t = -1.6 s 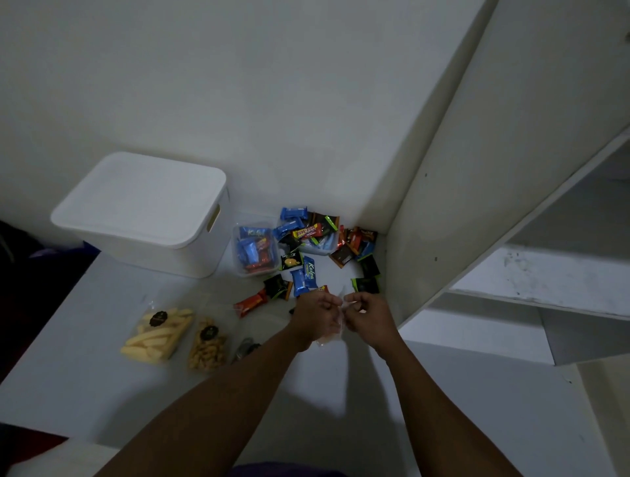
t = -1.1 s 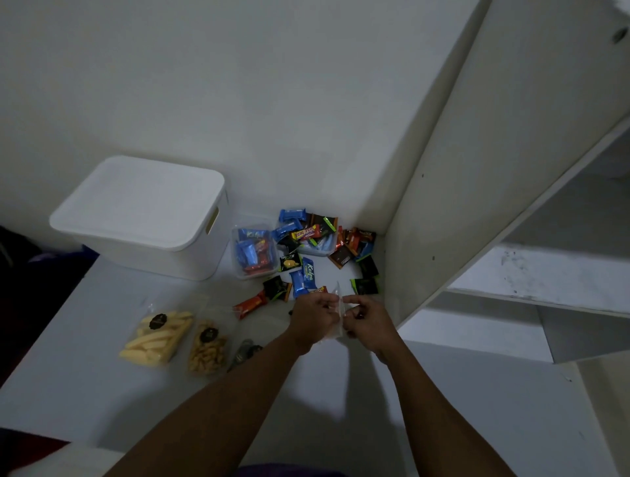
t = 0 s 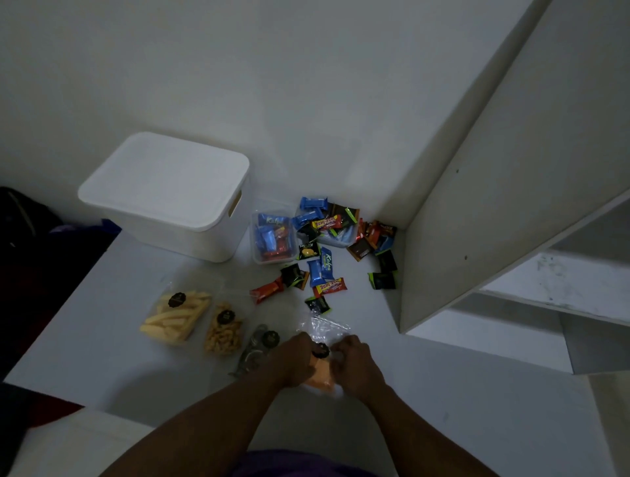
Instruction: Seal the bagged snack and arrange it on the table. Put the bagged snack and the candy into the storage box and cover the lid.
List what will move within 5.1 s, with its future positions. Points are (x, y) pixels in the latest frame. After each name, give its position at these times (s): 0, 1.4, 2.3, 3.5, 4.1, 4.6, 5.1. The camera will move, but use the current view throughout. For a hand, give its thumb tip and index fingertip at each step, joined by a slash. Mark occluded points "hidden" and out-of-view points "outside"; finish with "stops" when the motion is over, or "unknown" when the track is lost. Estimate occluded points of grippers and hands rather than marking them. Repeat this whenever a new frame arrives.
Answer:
white storage box lid: (166, 180) (133, 143) (129, 132) (327, 375) (414, 430) (416, 417) (439, 413)
left hand: (315, 369)/(315, 350) (163, 158)/(167, 143) (92, 186)/(75, 164) (234, 446)/(224, 361) outside/(337, 408) outside/(342, 430) (285, 422)/(287, 385)
right hand: (330, 363)/(329, 348) (193, 237)/(224, 210) (154, 156)/(168, 127) (343, 467)/(360, 459) outside outside (346, 414)/(358, 407)

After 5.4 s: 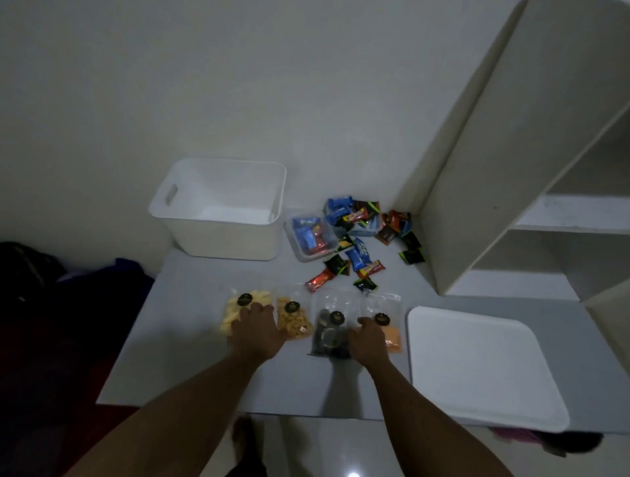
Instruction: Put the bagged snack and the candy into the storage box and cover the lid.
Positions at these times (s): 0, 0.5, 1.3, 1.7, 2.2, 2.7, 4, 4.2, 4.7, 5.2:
clear bag of orange snacks: (386, 328) (386, 328) (386, 328) hidden hidden hidden (373, 323) (375, 314) (345, 195) (251, 186)
clear bag of yellow stick snacks: (243, 309) (241, 302) (228, 186) (239, 180) (246, 199) (267, 204) (263, 208) stops
clear bag of dark cookies: (333, 329) (323, 326) (324, 244) (324, 201) (257, 189) (269, 209) (275, 207) (275, 207) (275, 207) hidden
clear bag of small golden snacks: (293, 316) (293, 316) (293, 316) (293, 316) (293, 316) (293, 316) (289, 305) (301, 313) (315, 226) (235, 181)
left hand: (288, 327)/(270, 309) (247, 317)/(236, 291) (231, 183)/(215, 177) (239, 175)/(230, 170) (244, 190)/(240, 193) (266, 211)/(260, 200) (307, 323)/(285, 293) (316, 321)/(285, 282) (317, 209)/(325, 214) (229, 162)/(235, 170)
right hand: (352, 330)/(355, 325) (309, 327)/(326, 331) (266, 230)/(314, 228) (317, 197)/(321, 202) (255, 172)/(257, 175) (269, 168)/(278, 163) (368, 314)/(404, 311) (375, 296)/(391, 310) (346, 187)/(350, 195) (255, 162)/(259, 177)

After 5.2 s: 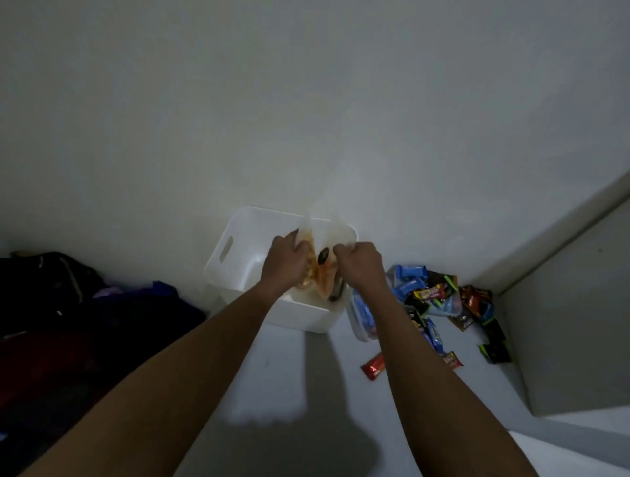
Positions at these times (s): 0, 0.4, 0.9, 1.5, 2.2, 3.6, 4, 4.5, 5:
clear bag of orange snacks: (327, 269) (314, 296) (317, 299) (320, 299) hidden (330, 297) stops
clear bag of small golden snacks: (306, 258) (299, 292) (307, 301) (311, 303) hidden (314, 301) stops
clear tub of blue and red candy: (362, 315) (362, 315) (362, 315) (362, 315) (362, 315) (392, 294) (414, 262) (328, 209) (268, 269)
clear tub of light blue candy: (443, 303) (443, 303) (443, 303) (443, 303) (443, 303) (474, 279) (500, 258) (430, 191) (289, 245)
left hand: (304, 237)/(306, 243) (314, 273)/(309, 288) (315, 286)/(308, 291) (313, 297)/(312, 301) (403, 239)/(400, 234) (392, 304)/(372, 285) (413, 273)/(411, 250) (309, 218)/(298, 196) (256, 263)/(252, 252)
right hand: (338, 245)/(337, 259) (312, 289)/(325, 287) (327, 281)/(332, 281) (334, 280)/(338, 275) (412, 294)/(409, 296) (479, 285)/(489, 286) (509, 263)/(523, 264) (454, 204)/(469, 209) (318, 228)/(324, 230)

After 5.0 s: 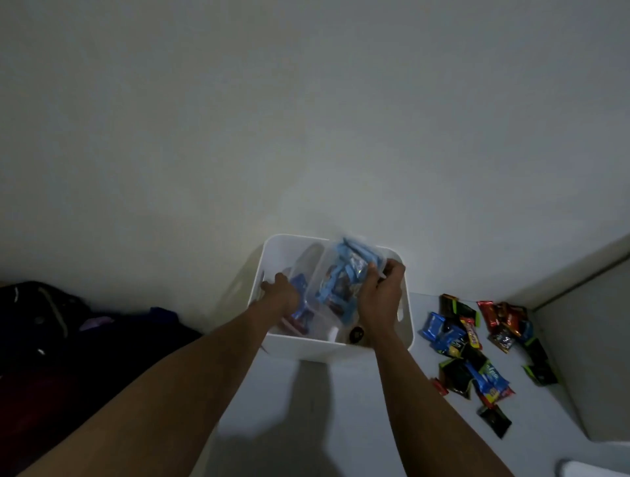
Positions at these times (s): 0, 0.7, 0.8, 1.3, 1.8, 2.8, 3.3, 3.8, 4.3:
clear tub of blue and red candy: (300, 298) (301, 302) (296, 304) (293, 315) stops
clear tub of light blue candy: (345, 280) (338, 293) (338, 289) (322, 304) (292, 303) stops
handful of black, red and blue candies: (456, 375) (456, 375) (456, 375) (456, 375) (456, 375) (456, 375) (456, 375) (447, 363) (445, 354)
handful of blue and black candies: (487, 381) (487, 381) (487, 381) (487, 381) (487, 381) (478, 377) (473, 376) (459, 371) (457, 373)
left hand: (296, 296)/(286, 283) (299, 317)/(305, 299) (298, 324)/(302, 301) (277, 290)/(286, 278) (279, 290)/(267, 253) (407, 283)/(400, 241) (469, 399)/(463, 348) (473, 376)/(455, 346) (458, 355)/(454, 335)
right hand: (377, 261)/(382, 262) (365, 271)/(366, 273) (365, 271)/(364, 273) (342, 275)/(341, 273) (298, 296)/(320, 274) (430, 268)/(429, 260) (485, 379)/(494, 350) (470, 392)/(464, 347) (478, 365)/(471, 350)

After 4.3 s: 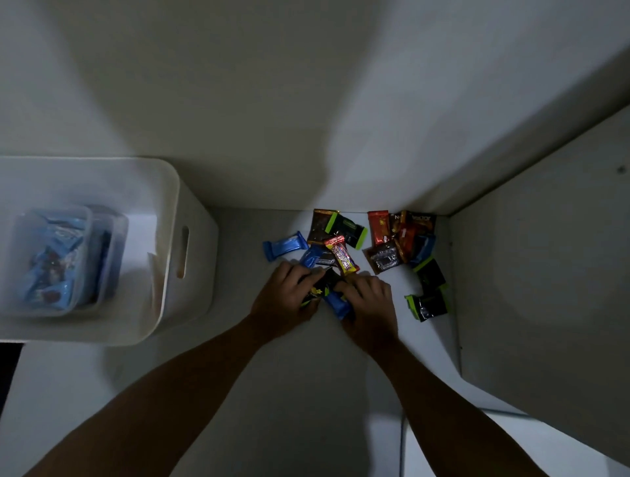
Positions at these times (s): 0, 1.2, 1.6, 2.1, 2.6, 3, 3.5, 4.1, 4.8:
handful of black, red and blue candies: (314, 287) (188, 266) (97, 251) (130, 273) stops
handful of blue and black candies: (341, 300) (255, 182) (132, 202) (144, 214) (137, 233) stops
handful of red and brown candies: (402, 239) (402, 239) (402, 239) (402, 239) (402, 239) (402, 239) (399, 237) (378, 235) (376, 243)
left hand: (317, 294)/(317, 267) (172, 281)/(153, 255) (78, 274)/(78, 274) (51, 224)/(91, 234) (149, 189)/(156, 167) (332, 269)/(304, 229) (364, 272)/(320, 219) (350, 260)/(344, 232) (338, 261)/(338, 240)
right hand: (342, 304)/(339, 284) (217, 203)/(214, 185) (74, 225)/(83, 234) (40, 165)/(103, 208) (261, 167)/(259, 183) (398, 274)/(429, 262) (384, 264)/(426, 231) (362, 246)/(382, 221) (369, 258)/(377, 239)

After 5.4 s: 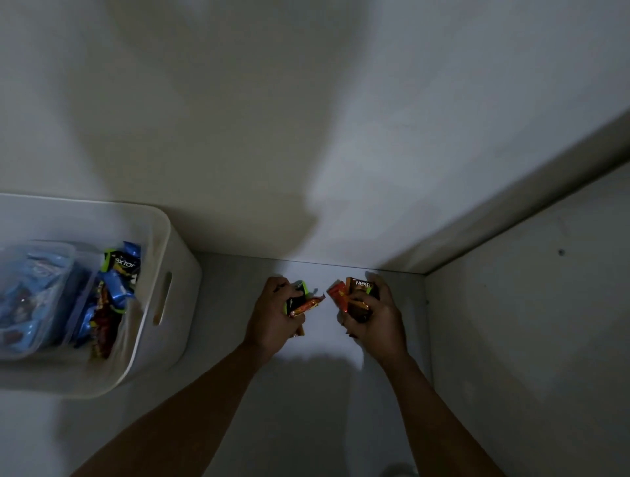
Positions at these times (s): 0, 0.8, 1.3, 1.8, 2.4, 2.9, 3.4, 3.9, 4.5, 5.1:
white storage box lid: outside outside outside outside outside outside outside outside outside (60, 364)
handful of black, green and brown candies: (300, 300) (257, 295) (72, 280) (91, 286) (87, 291) (82, 300) (82, 300) (82, 300) (82, 300) hidden
handful of red and brown candies: (354, 297) (324, 263) (106, 246) (112, 250) (112, 282) (112, 282) (112, 282) (112, 282) (112, 282) hidden
left hand: (298, 316)/(300, 297) (252, 319)/(241, 293) (41, 307)/(29, 293) (70, 309)/(78, 283) (63, 326)/(54, 334) (217, 445)/(207, 394) outside outside outside outside
right hand: (338, 316)/(344, 290) (299, 283)/(306, 275) (38, 267)/(47, 271) (13, 237)/(64, 242) (23, 228)/(60, 258) (271, 412)/(271, 409) outside outside outside (120, 472)/(204, 395)

